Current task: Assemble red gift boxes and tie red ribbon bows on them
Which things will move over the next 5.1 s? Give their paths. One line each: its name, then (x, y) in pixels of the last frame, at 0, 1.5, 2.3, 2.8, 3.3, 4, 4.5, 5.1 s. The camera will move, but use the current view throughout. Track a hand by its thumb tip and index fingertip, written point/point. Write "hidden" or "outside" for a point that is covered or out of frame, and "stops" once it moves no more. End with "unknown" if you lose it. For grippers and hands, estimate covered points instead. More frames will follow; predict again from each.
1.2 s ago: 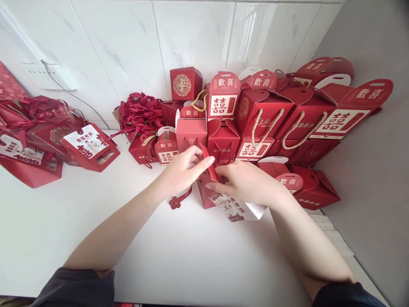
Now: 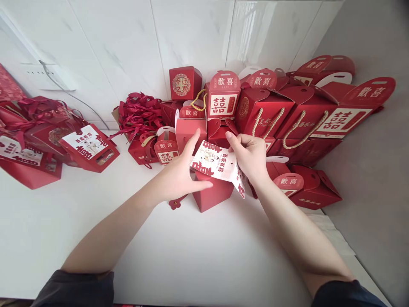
red gift box with white cartoon flap: (214, 177) (213, 186) (213, 186) (214, 187) (214, 187) (215, 187) (212, 188) (207, 191)
red strap handle with flower ends: (177, 201) (177, 201) (177, 201) (177, 201) (177, 201) (174, 204) (175, 212) (213, 175)
left hand: (211, 184)/(206, 138) (207, 180)/(209, 177) (199, 187)/(206, 168) (201, 188)/(206, 173) (206, 185)/(210, 175) (210, 171)/(211, 172) (209, 172)/(211, 174) (208, 172)/(208, 177)
right hand: (228, 134)/(232, 154) (223, 171)/(222, 179) (217, 172)/(218, 181) (220, 171)/(219, 179) (221, 171)/(226, 184) (182, 205)/(176, 198) (178, 217)/(177, 217) (223, 178)/(219, 181)

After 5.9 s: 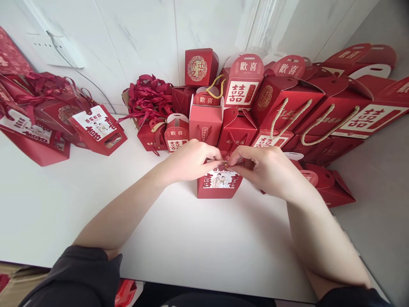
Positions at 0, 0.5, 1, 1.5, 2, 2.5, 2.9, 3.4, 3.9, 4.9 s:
red gift box with white cartoon flap: (219, 182) (219, 181) (221, 184) (227, 189) (225, 191) (225, 190) (219, 197) (216, 197) stops
red strap handle with flower ends: (228, 163) (228, 164) (229, 161) (230, 170) (227, 170) (229, 168) (225, 174) (222, 175) (221, 171) (222, 171)
left hand: (219, 162)/(220, 168) (220, 163)/(222, 169) (227, 166)/(223, 170) (227, 176)/(226, 175) (222, 178)/(223, 175) (224, 180)/(221, 178) (214, 189)/(214, 179) (212, 189)/(213, 179) (213, 188)/(211, 176) (214, 185)/(208, 174)
right hand: (236, 166)/(234, 167) (238, 167)/(234, 169) (235, 167)/(235, 168) (238, 166)/(232, 162) (236, 166)/(237, 167) (232, 172)/(232, 170) (234, 177)/(228, 180) (229, 176)/(220, 181) (234, 173)/(232, 183) (229, 174)/(224, 181)

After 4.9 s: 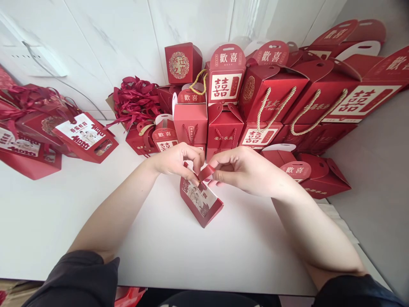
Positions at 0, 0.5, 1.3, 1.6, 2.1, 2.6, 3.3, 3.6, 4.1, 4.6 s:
red gift box with white cartoon flap: (201, 200) (201, 199) (195, 187) (198, 186) (198, 179) stops
red strap handle with flower ends: (206, 172) (205, 172) (203, 152) (202, 152) (199, 151) stops
left hand: (200, 187)/(193, 176) (199, 188)/(195, 176) (201, 167)/(189, 178) (199, 166)/(183, 170) (197, 163)/(190, 169) (194, 163)/(188, 168) (195, 162)/(186, 168) (197, 163)/(196, 159) (197, 162)/(194, 163) (200, 167)/(191, 162)
right hand: (213, 175)/(208, 183) (214, 180)/(206, 184) (212, 164)/(214, 168) (207, 166)/(208, 168) (202, 157)/(203, 159) (201, 166)/(204, 160) (206, 163)/(207, 164) (202, 162)/(202, 159) (204, 160)/(203, 161) (208, 159)/(204, 160)

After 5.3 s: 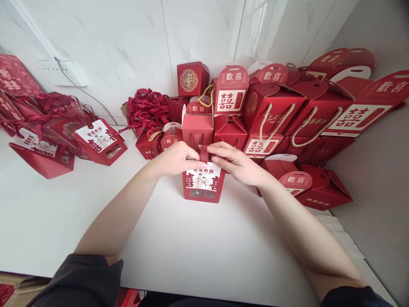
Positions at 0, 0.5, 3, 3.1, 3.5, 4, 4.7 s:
small red gift box with arched flaps: (286, 176) (286, 176) hidden (274, 178) (227, 199) (228, 201) (222, 200)
left hand: (207, 167)/(194, 173) (205, 173)/(203, 169) (202, 165)/(202, 169) (204, 171)/(205, 174) (221, 215)/(217, 206) (215, 215)/(221, 211) (222, 204)/(211, 206)
right hand: (214, 160)/(201, 152) (215, 165)/(212, 162) unknown

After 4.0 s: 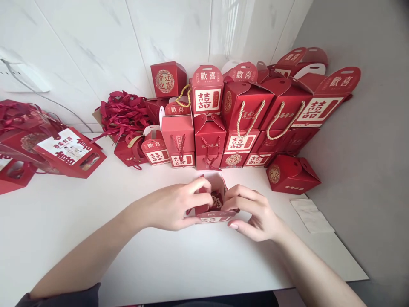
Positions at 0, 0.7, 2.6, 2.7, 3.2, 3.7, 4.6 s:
small red gift box with arched flaps: (213, 202) (208, 201) (202, 202) (202, 202) (202, 202) (202, 202) (201, 187)
red satin ribbon: hidden hidden (118, 223) (138, 217) (183, 185) (209, 182) (230, 203)
left hand: (201, 218)/(207, 212) (207, 205)/(197, 209) (79, 198)/(79, 200) (104, 194)/(104, 195) (151, 182)/(160, 175) (128, 191)/(132, 192) (204, 186)/(202, 187)
right hand: (230, 225)/(224, 215) (217, 201)/(215, 177) (210, 189)/(200, 180) (207, 188)/(196, 180) (210, 184)/(197, 171) unknown

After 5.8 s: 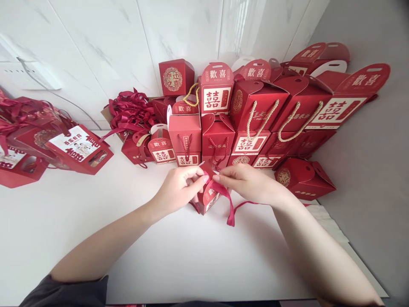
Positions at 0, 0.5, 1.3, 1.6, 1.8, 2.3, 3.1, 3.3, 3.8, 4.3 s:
small red gift box with arched flaps: (206, 191) (202, 190) (202, 188) (202, 188) (202, 188) (197, 192) (196, 191) (195, 191) (195, 191) (184, 193)
red satin ribbon: (226, 195) (218, 196) (219, 194) (206, 174) (206, 174) (208, 180) (197, 178) (195, 177) (195, 177) (195, 171)
left hand: (211, 177)/(207, 185) (196, 170)/(195, 163) (191, 159)/(188, 165) (151, 136)/(149, 139) (158, 154)/(159, 154) (195, 185)/(189, 181) (170, 174)/(161, 181) (170, 174)/(167, 181) (160, 189)/(151, 191) (149, 167)/(144, 172)
right hand: (214, 178)/(226, 191) (208, 166)/(206, 174) (207, 168)/(201, 172) (224, 164)/(226, 171) (223, 177)/(236, 190) (216, 187)/(223, 192) (217, 178)/(227, 185) (215, 178)/(223, 185) (221, 175)/(234, 181) (236, 147)/(244, 153)

